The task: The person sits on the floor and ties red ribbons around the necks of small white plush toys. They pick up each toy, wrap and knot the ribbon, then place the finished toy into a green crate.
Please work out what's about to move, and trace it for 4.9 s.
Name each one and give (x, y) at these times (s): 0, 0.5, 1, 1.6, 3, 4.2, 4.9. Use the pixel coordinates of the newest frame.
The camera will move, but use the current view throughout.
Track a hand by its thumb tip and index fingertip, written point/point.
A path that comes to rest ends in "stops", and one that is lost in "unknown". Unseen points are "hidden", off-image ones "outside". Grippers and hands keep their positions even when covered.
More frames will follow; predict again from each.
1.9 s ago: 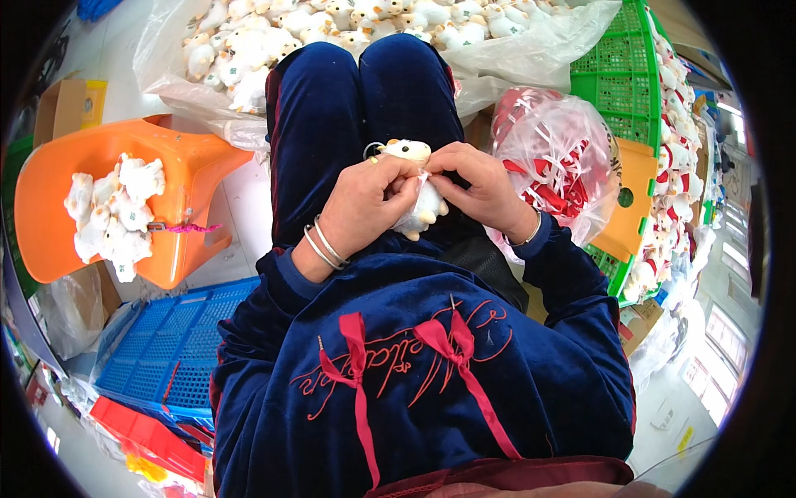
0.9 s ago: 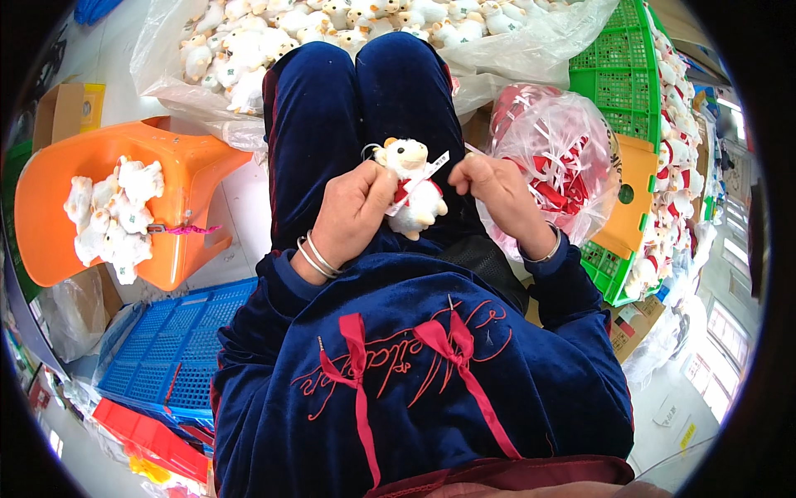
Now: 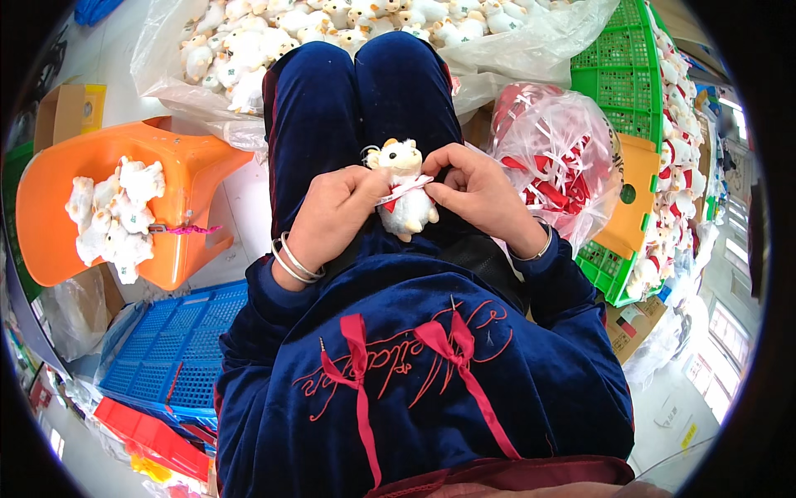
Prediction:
left hand: (382, 184)/(385, 195) (383, 193)/(375, 185) (394, 185)/(392, 186) (403, 186)/(398, 185) (392, 182)/(390, 190) (401, 196)/(392, 194) (391, 203)/(387, 204)
right hand: (428, 185)/(426, 176) (418, 185)/(418, 185) (419, 170)/(420, 173) (420, 171)/(421, 178) (424, 168)/(426, 179) (422, 181)/(416, 178) (422, 181)/(420, 182)

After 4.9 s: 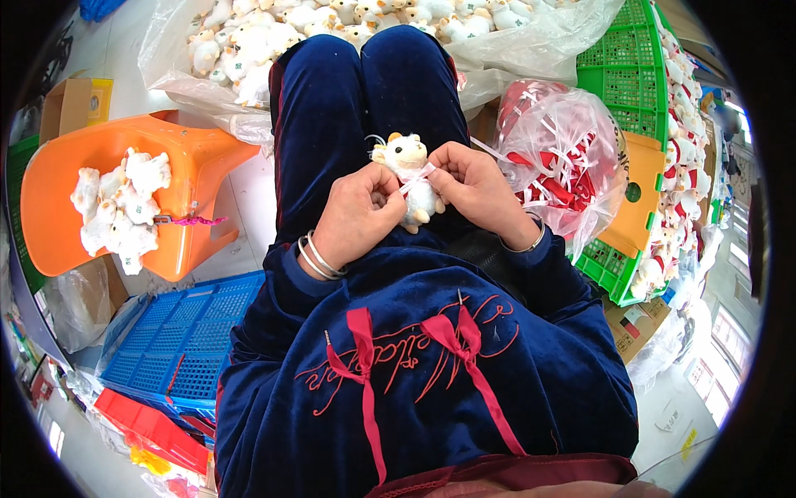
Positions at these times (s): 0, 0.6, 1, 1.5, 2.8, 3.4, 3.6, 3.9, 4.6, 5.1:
small white plush toy: (413, 182) (412, 183) (412, 182) (412, 183) (455, 157) (485, 138) (473, 129) (453, 126) (455, 139) (433, 104)
red band with pale ribbon ties: (414, 178) (413, 182) (414, 180) (419, 184) (443, 178) (484, 160) (486, 150) (469, 137) (460, 127) (453, 120)
left hand: (397, 196)/(392, 196) (403, 184)/(397, 195) (402, 179)/(398, 198) (400, 176)/(400, 198) (438, 203)/(436, 147) (481, 158)/(488, 100) (476, 137)/(480, 83) (445, 123)/(451, 74) (442, 146)/(462, 118) (417, 113)/(424, 64)
right hand: (428, 174)/(425, 175) (424, 169)/(436, 181) (427, 179)/(435, 192) (429, 199)/(442, 199) (456, 174)/(462, 123) (466, 160)/(482, 104) (448, 160)/(467, 94) (440, 147)/(438, 99) (449, 147)/(431, 115) (424, 147)/(427, 72)

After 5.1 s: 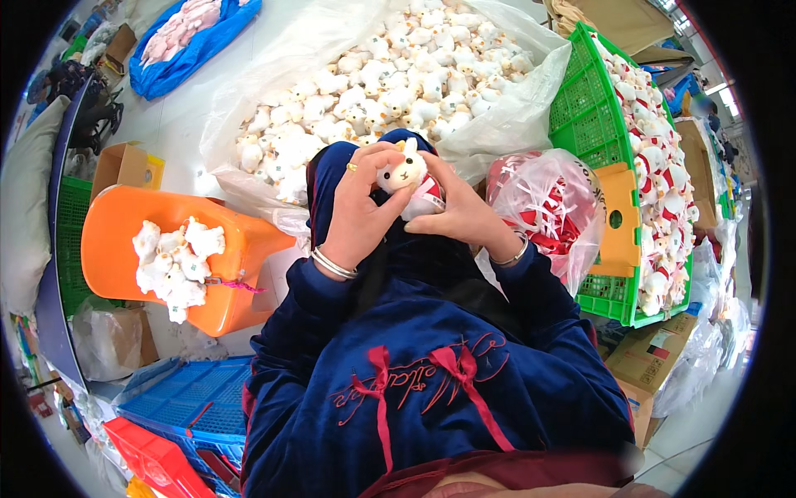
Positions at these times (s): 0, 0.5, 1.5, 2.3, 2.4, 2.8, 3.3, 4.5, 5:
small white plush toy: (412, 182) (411, 164) (395, 168) (406, 176) (409, 175) (619, 167) hidden hidden hidden
red band with pale ribbon ties: (427, 190) (413, 182) (378, 182) (397, 185) (398, 185) (620, 172) hidden hidden hidden
left hand: (402, 190)/(399, 155) (400, 194)/(385, 158) (405, 190)/(392, 165) (410, 198)/(406, 179) (408, 195)/(405, 176) (396, 193)/(404, 181) (517, 457)/(551, 440) (683, 420)/(696, 402) (647, 457)/(664, 440)
right hand: (410, 212)/(408, 162) (397, 198)/(406, 160) (385, 181)/(397, 148) (417, 193)/(394, 155) (419, 183)/(400, 142) (633, 171)/(648, 172) (575, 188)/(581, 177) (596, 67)/(593, 50) (463, 130)/(459, 123)

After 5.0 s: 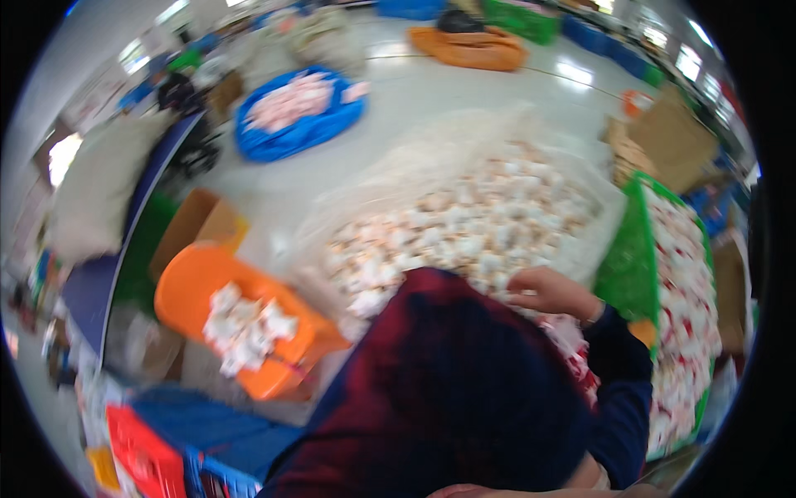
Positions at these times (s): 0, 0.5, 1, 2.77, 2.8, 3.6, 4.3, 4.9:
heap of white plush toys with red bands: (682, 305) (682, 305) (683, 289) (662, 324) (659, 325) (669, 302) (667, 287) (673, 291)
left hand: outside (547, 356)/(548, 352) (586, 313)/(588, 310) (648, 226)/(644, 221) (649, 225)/(643, 220) (653, 245)/(644, 244) (652, 242)/(645, 241) (653, 241)/(660, 229)
right hand: (510, 301)/(509, 294) (623, 331)/(629, 328) (641, 288)/(664, 275) (658, 399)/(671, 392) (660, 400)/(672, 394) (682, 292)/(702, 296) (674, 258)/(679, 261) (643, 218)/(643, 219)

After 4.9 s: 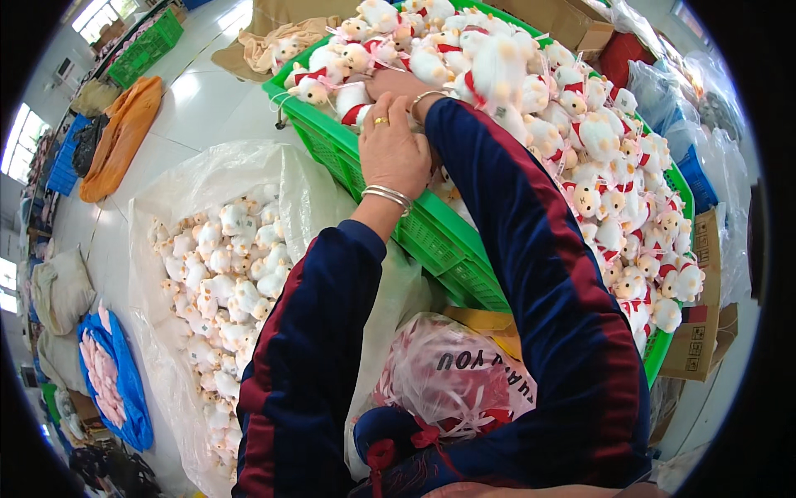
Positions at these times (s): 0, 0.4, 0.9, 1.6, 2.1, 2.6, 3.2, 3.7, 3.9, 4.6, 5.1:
heap of white plush toys with red bands: (522, 131) (503, 115) (512, 124) (508, 142) (497, 140) (519, 154) (530, 160) (555, 179) (537, 175) (561, 187) (543, 183)
left hand: (413, 131)/(407, 99) (426, 127)/(422, 117) (435, 129)/(430, 126) (416, 132)/(414, 122) (412, 132)/(411, 129) (428, 126)/(406, 94) (411, 128)/(399, 100) (402, 128)/(393, 104) (388, 127)/(379, 104) stops
right hand: (376, 96)/(378, 93) (398, 74)/(398, 53) (436, 108)/(467, 91) (456, 50)/(485, 27) (453, 48)/(460, 24) (431, 105)/(460, 76) (564, 192)/(572, 174) (622, 198)/(629, 200) (674, 159)/(674, 152) (626, 290)/(646, 256) (699, 186)/(708, 179)

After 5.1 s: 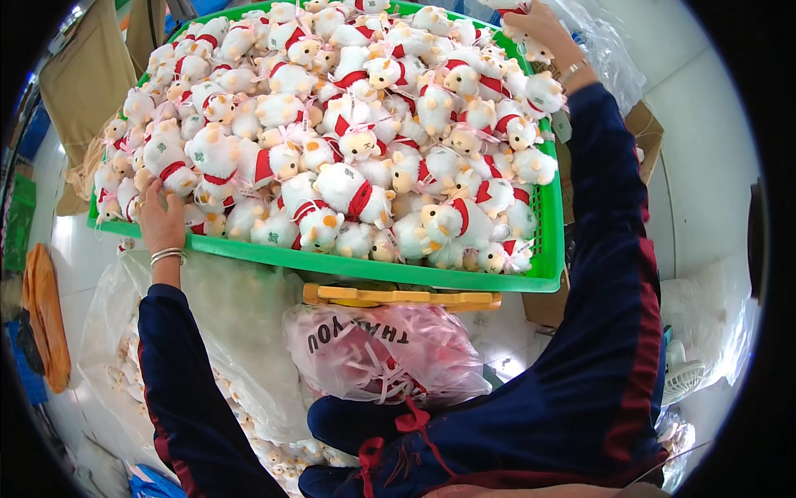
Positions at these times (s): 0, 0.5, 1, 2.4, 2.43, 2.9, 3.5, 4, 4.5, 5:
heap of white plush toys with red bands: (332, 129) (317, 137) (318, 131) (307, 139) (310, 140) (332, 154) (335, 147) (315, 136) (294, 142) (318, 129)
left hand: (170, 194)/(159, 179) (166, 201)/(157, 187) (173, 192)/(164, 179) (173, 188)/(165, 177) (173, 188)/(165, 177) (168, 185)/(160, 175) (174, 183)/(167, 174) (173, 188)/(167, 179) (181, 181)/(175, 172) (174, 190)/(167, 180)
right hand: (501, 19)/(513, 7) (395, 29)/(407, 9) (364, 98)/(351, 69) (326, 227)/(291, 195) (331, 236)/(292, 205) (434, 209)/(408, 183) (466, 228)/(456, 203) (310, 173)/(302, 145) (292, 58)/(308, 36) (290, 83)/(286, 45)

